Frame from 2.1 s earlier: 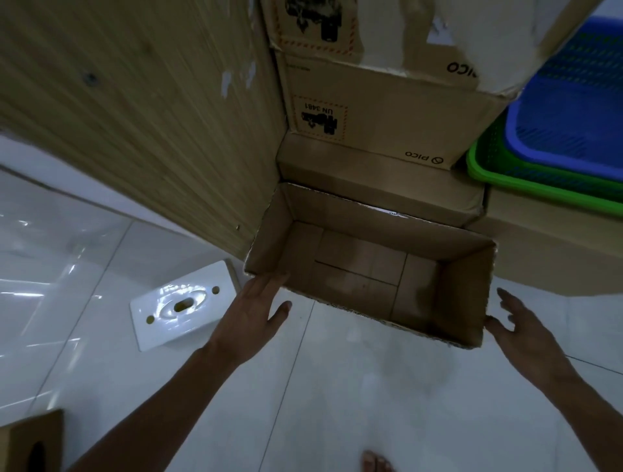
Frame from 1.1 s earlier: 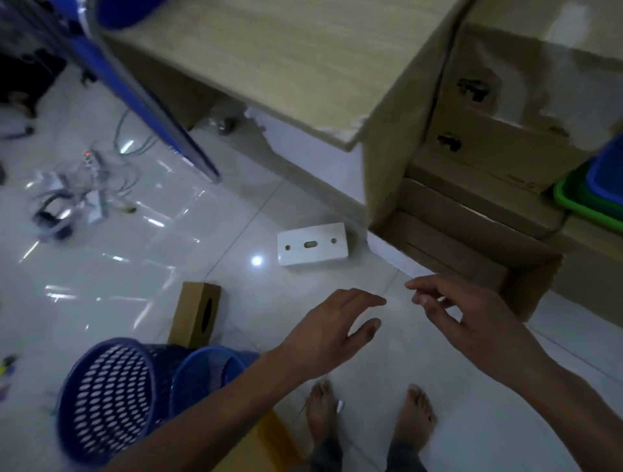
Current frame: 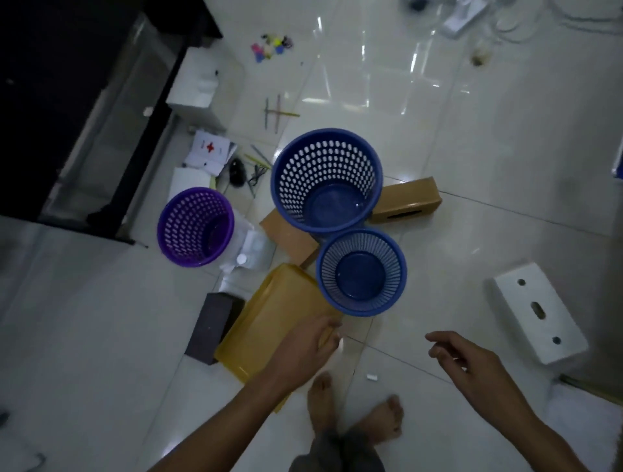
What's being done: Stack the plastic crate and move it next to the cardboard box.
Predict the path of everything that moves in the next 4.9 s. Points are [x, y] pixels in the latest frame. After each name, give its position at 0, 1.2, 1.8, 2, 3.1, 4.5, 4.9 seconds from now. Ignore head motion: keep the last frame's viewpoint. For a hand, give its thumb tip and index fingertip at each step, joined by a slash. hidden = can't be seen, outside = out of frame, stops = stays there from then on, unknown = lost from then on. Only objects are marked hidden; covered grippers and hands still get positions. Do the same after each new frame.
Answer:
large blue plastic basket with oval holes: [327, 183] [327, 183] [327, 178] [328, 172] [325, 167] stops
left hand: [337, 332]/[340, 320] [256, 254]/[259, 246] [307, 217]/[310, 214] [306, 209]/[308, 208] [289, 207]/[294, 205] [250, 247]/[240, 234] [227, 259]/[224, 249]
right hand: [438, 356]/[425, 346] [319, 229]/[320, 226] [391, 248]/[393, 244] [397, 251]/[402, 247] [357, 192]/[366, 184] [353, 240]/[351, 239] [355, 249]/[349, 248]

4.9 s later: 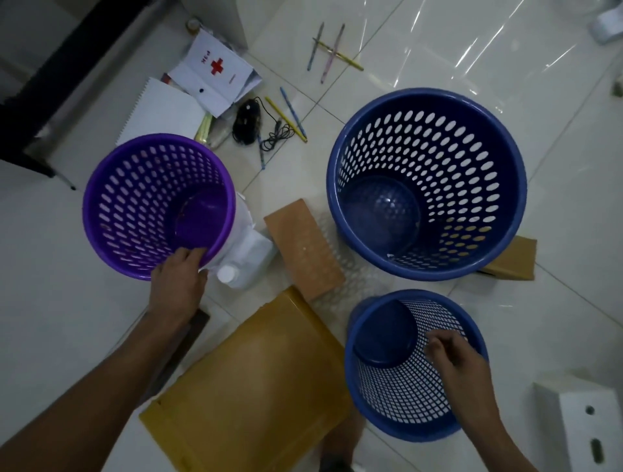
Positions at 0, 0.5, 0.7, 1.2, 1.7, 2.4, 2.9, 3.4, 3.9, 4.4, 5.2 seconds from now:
large blue plastic basket with oval holes: [424, 185] [424, 185] [424, 185] [424, 185] [424, 185] [424, 185] [431, 188] outside hidden hidden hidden
purple plastic basket: [160, 206] [104, 175] [99, 151] [209, 220] [506, 147] [431, 188] [424, 190] outside hidden hidden hidden
left hand: [203, 274]/[201, 254] [139, 275]/[140, 256] [121, 305]/[136, 264] [30, 293]/outside [285, 171]/[252, 47] [368, 179]/[350, 140] [356, 187]/[348, 155] [582, 83]/outside unknown
right hand: [433, 342]/[426, 338] [245, 293]/[251, 271] [153, 242]/[218, 211] [321, 310]/[317, 275] outside [492, 221]/[531, 195] [478, 243]/[493, 224] outside unknown

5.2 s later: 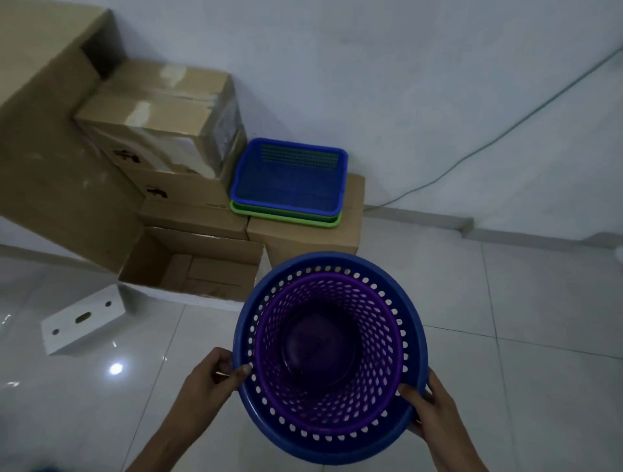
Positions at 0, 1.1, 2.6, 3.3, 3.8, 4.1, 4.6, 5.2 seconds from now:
large blue plastic basket with oval holes: [330, 357] [434, 266] [320, 285] [301, 284] [289, 279] stops
purple plastic basket: [328, 354] [428, 267] [317, 283] [300, 282] [292, 280] stops
left hand: [248, 368]/[242, 367] [362, 253]/[365, 245] [274, 296]/[271, 292] [263, 284]/[254, 283] [244, 294]/[236, 286] [211, 315]/[217, 307] [80, 448]/[90, 432] outside
right hand: [394, 386]/[403, 357] [476, 306]/[490, 297] [354, 300]/[361, 289] [333, 299]/[343, 291] [330, 283]/[347, 270] [270, 305]/[258, 295] [141, 366]/[127, 371] outside

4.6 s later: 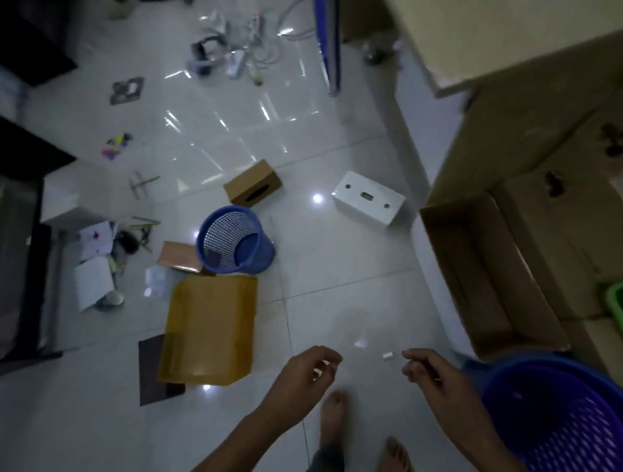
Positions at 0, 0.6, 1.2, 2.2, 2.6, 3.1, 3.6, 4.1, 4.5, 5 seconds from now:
large blue plastic basket with oval holes: [545, 414] [545, 414] [545, 414] [545, 414] [545, 414] [545, 414] [545, 414] [577, 452] [576, 450] [567, 443]
small blue fine-mesh basket: [234, 241] [234, 241] [251, 246] [322, 242] [441, 376] outside [553, 443] [554, 438] stops
left hand: [333, 361]/[344, 358] [193, 284]/[196, 278] [201, 244]/[201, 244] [234, 215]/[252, 206] [364, 306]/[388, 289] [587, 449]/[606, 426] [533, 423]/[530, 388] [522, 419]/[539, 383] [496, 403]/[499, 387] [501, 400]/[491, 366]
right hand: [410, 367]/[402, 359] [270, 259]/[264, 260] [248, 244]/[259, 231] [356, 261]/[354, 253] outside/[546, 459] outside outside outside outside outside

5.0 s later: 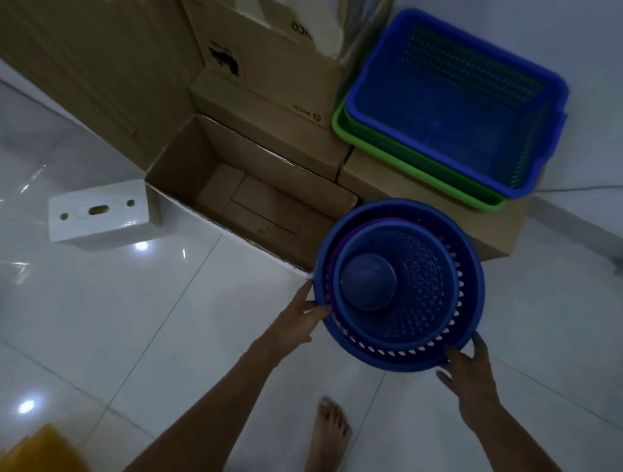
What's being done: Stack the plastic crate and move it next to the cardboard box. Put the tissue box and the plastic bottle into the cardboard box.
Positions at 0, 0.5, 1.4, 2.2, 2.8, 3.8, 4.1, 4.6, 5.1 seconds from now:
small blue fine-mesh basket: [394, 285] [393, 298] [401, 281] stops
left hand: [335, 301]/[313, 275] [346, 311]/[319, 281] [122, 380]/[145, 355] outside outside outside outside outside outside
right hand: [442, 344]/[471, 328] [439, 362]/[461, 338] [261, 334]/[234, 317] outside outside outside outside outside outside

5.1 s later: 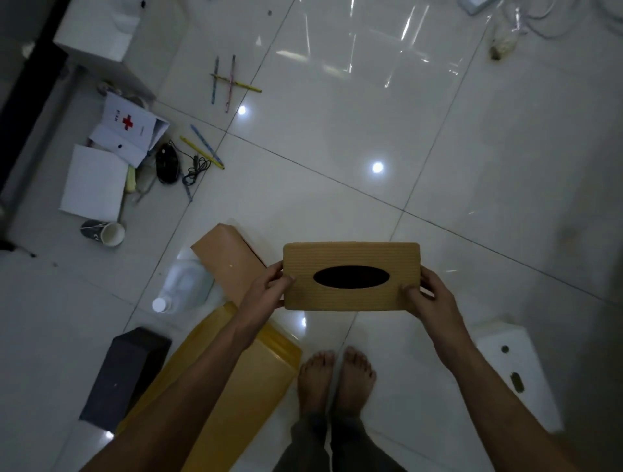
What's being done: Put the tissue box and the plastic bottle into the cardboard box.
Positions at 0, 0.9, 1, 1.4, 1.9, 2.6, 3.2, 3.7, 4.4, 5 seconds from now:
tan tissue box with oval slot: [351, 276] outside outside outside outside outside outside outside outside outside
left hand: [293, 272]/[295, 257] outside outside outside outside outside outside outside outside outside
right hand: [405, 285]/[411, 263] outside outside outside outside outside outside outside outside outside

